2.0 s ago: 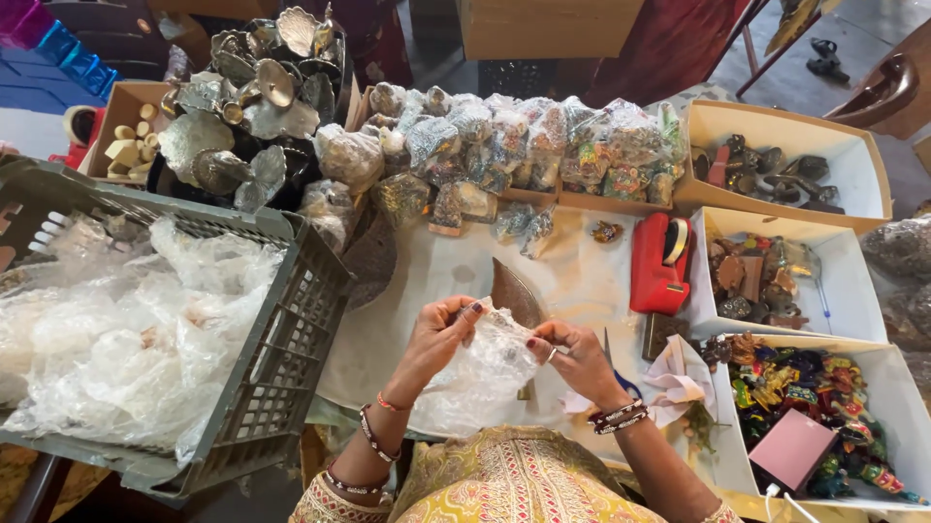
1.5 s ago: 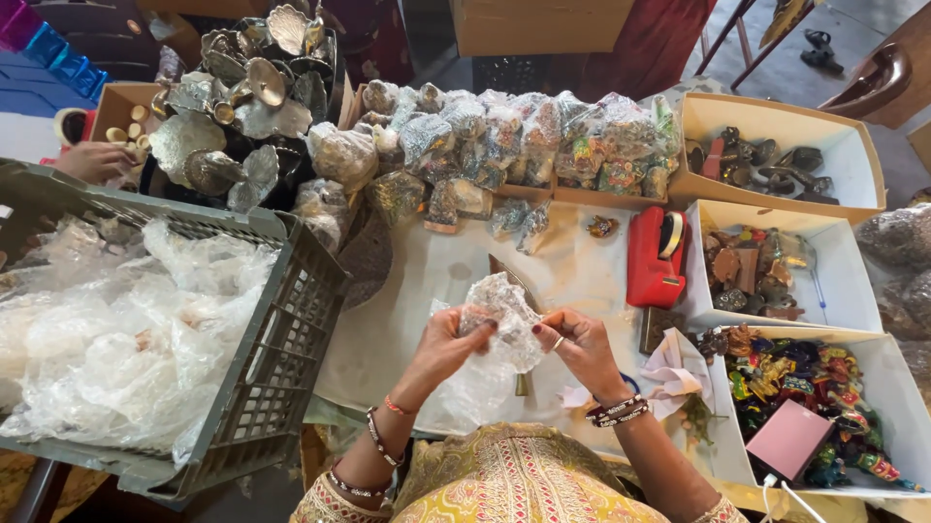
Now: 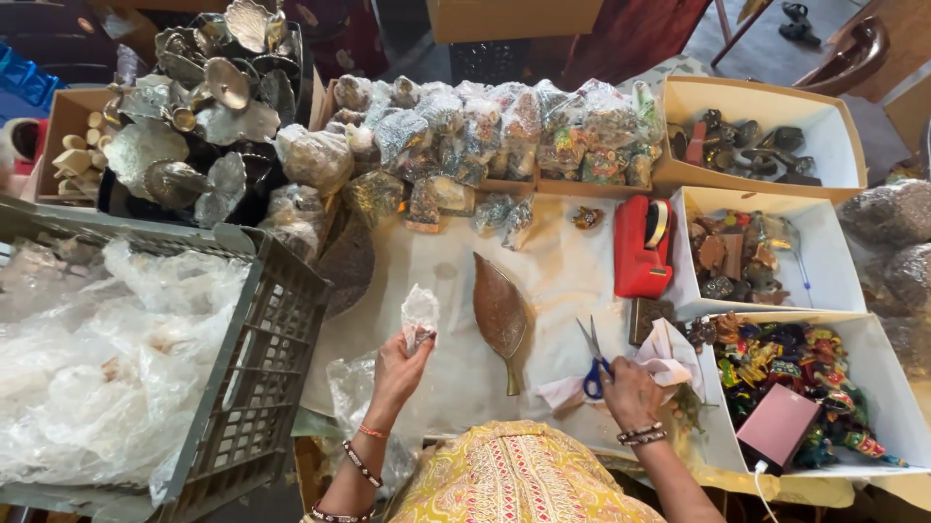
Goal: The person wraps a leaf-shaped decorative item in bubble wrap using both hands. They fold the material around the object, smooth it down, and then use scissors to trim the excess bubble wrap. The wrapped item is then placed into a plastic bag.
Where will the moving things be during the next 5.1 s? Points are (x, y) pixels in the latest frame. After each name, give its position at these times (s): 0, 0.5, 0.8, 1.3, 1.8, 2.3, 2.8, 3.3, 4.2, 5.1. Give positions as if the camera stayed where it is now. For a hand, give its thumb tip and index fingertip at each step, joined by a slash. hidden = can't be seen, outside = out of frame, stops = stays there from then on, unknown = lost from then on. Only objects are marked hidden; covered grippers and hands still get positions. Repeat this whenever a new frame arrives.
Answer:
clear bubble wrap sheet: (384, 370) (404, 346) (411, 340) (411, 346) (428, 350) (427, 351) (430, 353) (406, 370) (395, 384) (389, 388)
blue-handled scissors: (596, 362) (597, 357) (603, 358) (636, 343) (520, 386) (498, 369) (501, 366) (502, 372) (500, 372) (500, 364)
left hand: (433, 338)/(428, 341) (418, 313)/(434, 310) (424, 311)/(443, 307) (452, 331)/(450, 331) (450, 322)/(464, 324) (459, 326)/(468, 335) (462, 330)/(473, 333) (458, 326)/(472, 332) (471, 336)/(474, 341) (475, 341)/(480, 347)
right hand: (600, 374)/(614, 374) (590, 380)/(615, 358) (599, 380)/(617, 365) (615, 352)/(621, 345) (514, 405)/(507, 367) (497, 395)/(497, 356) (503, 385)/(499, 352) (498, 396)/(493, 360) (497, 397)/(498, 360) (505, 391)/(502, 359)

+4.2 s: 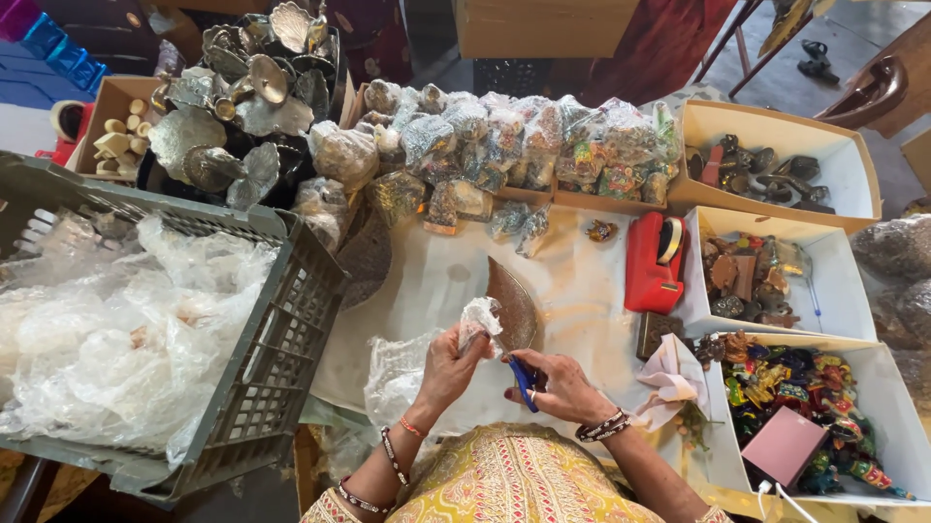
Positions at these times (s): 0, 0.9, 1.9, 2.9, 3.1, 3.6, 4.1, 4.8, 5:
clear bubble wrap sheet: (407, 378) (402, 381) (399, 388) (462, 371) (463, 360) (453, 361) (426, 357) (469, 389) (471, 389)
blue-handled scissors: (515, 368) (514, 362) (596, 367) hidden hidden hidden (613, 379) stops
left hand: (485, 335)/(487, 341) (489, 340)/(493, 347) (497, 355)/(498, 347) (468, 336)/(472, 330) (449, 317)/(451, 314) (425, 294)/(426, 300) (520, 355)/(510, 331) (506, 332)/(506, 337) (505, 330)/(505, 336)
right hand: (508, 396)/(510, 361) (515, 392)/(514, 360) (619, 377)/(622, 367) (545, 333)/(541, 331) (557, 326)/(551, 327) (550, 338)/(542, 327) (521, 353)/(517, 355) (529, 338)/(524, 340) (528, 342)/(521, 341)

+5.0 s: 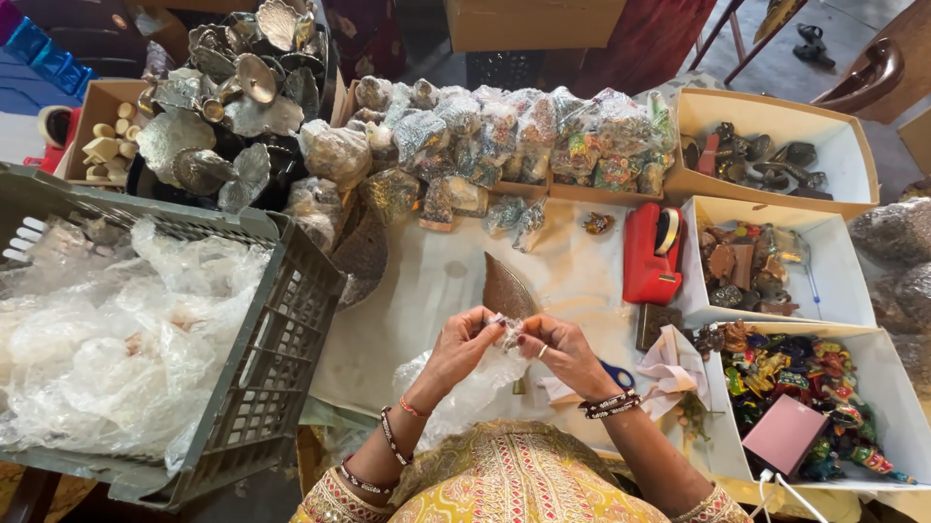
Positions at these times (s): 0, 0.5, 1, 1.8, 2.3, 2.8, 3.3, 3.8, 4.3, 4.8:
clear bubble wrap sheet: (468, 385) (466, 386) (468, 387) (466, 391) (466, 390) (463, 386) (443, 368) (433, 359) (421, 359) (429, 356)
left hand: (501, 325)/(501, 331) (509, 339)/(505, 339) (505, 331)/(503, 339) (504, 332)/(503, 344) (505, 345)/(499, 353) (506, 330)/(506, 336) (504, 335)/(508, 343) (507, 341)/(504, 350) stops
right hand: (524, 336)/(517, 336) (525, 340)/(524, 337) (523, 340)/(518, 339) (514, 350)/(511, 352) (519, 355)/(518, 357) (522, 345)/(518, 350) (527, 342)/(517, 349) (523, 346)/(517, 351) (525, 341)/(535, 325) (521, 351)/(520, 347)

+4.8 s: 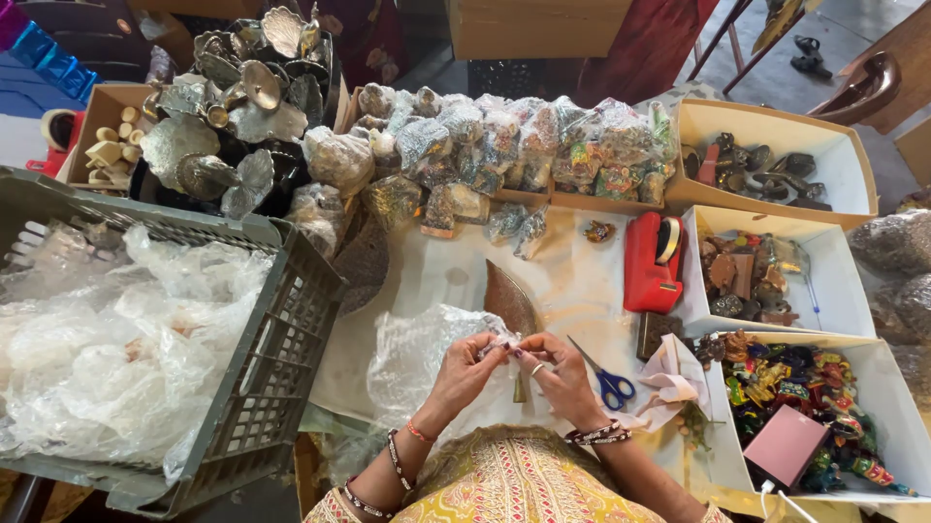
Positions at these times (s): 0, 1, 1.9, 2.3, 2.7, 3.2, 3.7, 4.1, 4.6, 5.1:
clear bubble wrap sheet: (429, 360) (434, 376) (375, 383) (403, 370) (472, 373) (492, 377) (482, 350) (478, 333) (472, 327) (467, 319)
leaf-shaped metal dish: (511, 312) (511, 312) (548, 315) (599, 309) stops
left hand: (506, 346)/(508, 357) (506, 381)/(503, 364) (437, 362)/(431, 368) (461, 356)/(458, 356) (524, 391)/(524, 377) (560, 414)/(555, 380) (510, 395)/(511, 355) (491, 384)/(495, 378) (412, 301)/(407, 273) (481, 362)/(487, 326)
right hand: (522, 356)/(520, 352) (520, 359)/(515, 357) (565, 365)/(561, 362) (598, 364)/(604, 359) (537, 379)/(526, 372) (548, 358)/(539, 364) (537, 343)/(544, 321) (497, 374)/(497, 350) (503, 359)/(508, 350) (492, 388)/(504, 331)

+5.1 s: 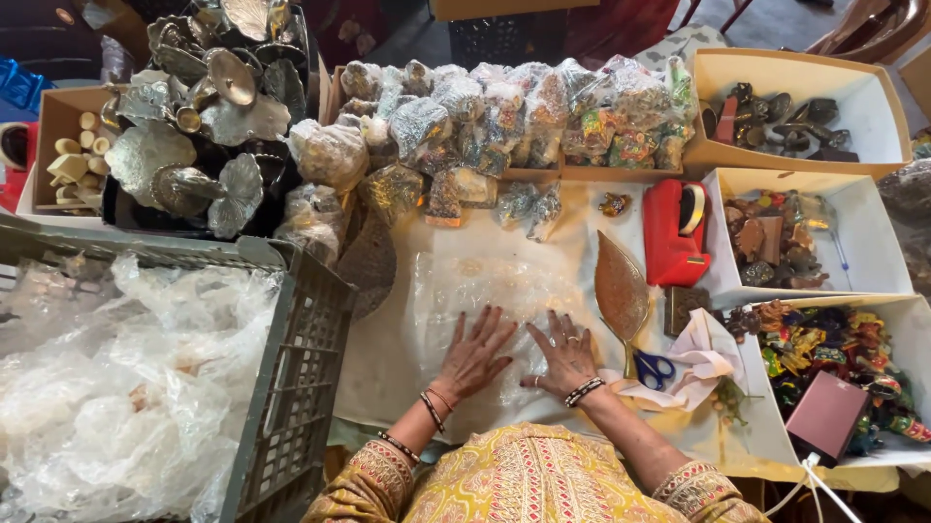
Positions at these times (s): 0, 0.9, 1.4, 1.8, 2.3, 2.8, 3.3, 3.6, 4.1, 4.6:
left hand: (510, 360)/(513, 322) (502, 384)/(507, 344) (510, 395)/(502, 335) (515, 391)/(509, 339) (528, 386)/(522, 338) (531, 394)/(505, 366) (533, 397)/(529, 344) stops
right hand: (524, 385)/(530, 324) (559, 375)/(545, 318) (493, 384)/(486, 346) (561, 365)/(553, 334) (568, 313)/(594, 299) (532, 379)/(531, 356) (589, 370)/(597, 352) (513, 371)/(508, 344) (543, 348)/(544, 328) (619, 343)/(649, 318)

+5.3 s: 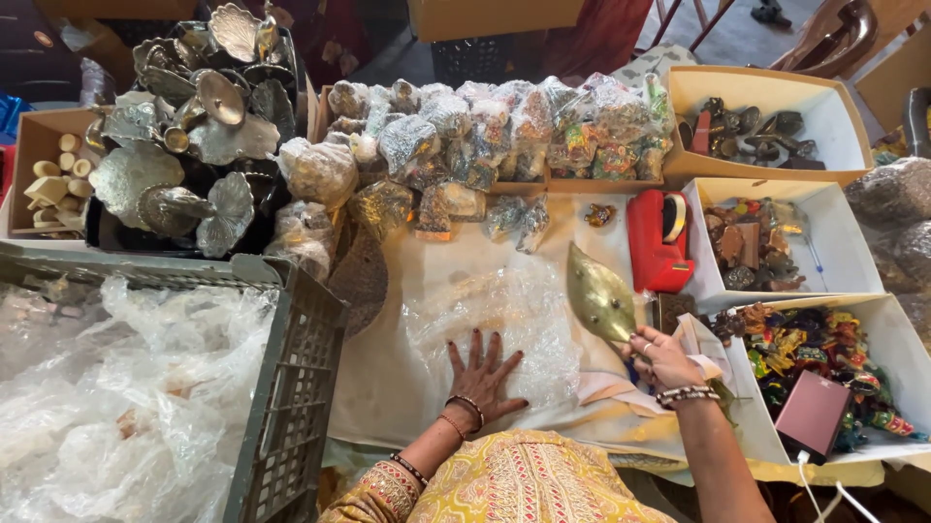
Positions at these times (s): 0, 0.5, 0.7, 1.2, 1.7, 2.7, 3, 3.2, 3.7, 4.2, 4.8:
clear bubble wrap sheet: (492, 331) (492, 331) (492, 331) (492, 331) (492, 331) (507, 325) (524, 332) (528, 333) (531, 329) (527, 325) (514, 333)
leaf-shaped metal dish: (599, 299) (558, 303) (542, 328) (509, 340) (504, 350) (513, 345) stops
left hand: (526, 405)/(519, 352) (526, 407)/(519, 354) (527, 408)/(519, 353) (471, 354)/(457, 326) (432, 354)/(415, 337) (478, 325)/(473, 319) (508, 308)/(509, 293) (506, 305)/(509, 292) (532, 306)/(525, 292) (485, 297)/(480, 270) (478, 308)/(485, 300)
right hand: (635, 340)/(629, 336) (574, 343)/(576, 363) (558, 359)/(555, 376) (525, 371)/(526, 389) (520, 380)/(525, 401) (525, 377)/(525, 391) (533, 389)/(529, 394) (542, 389)/(547, 391) (533, 380)/(525, 362) (539, 391)/(556, 382) (539, 388)/(553, 374)

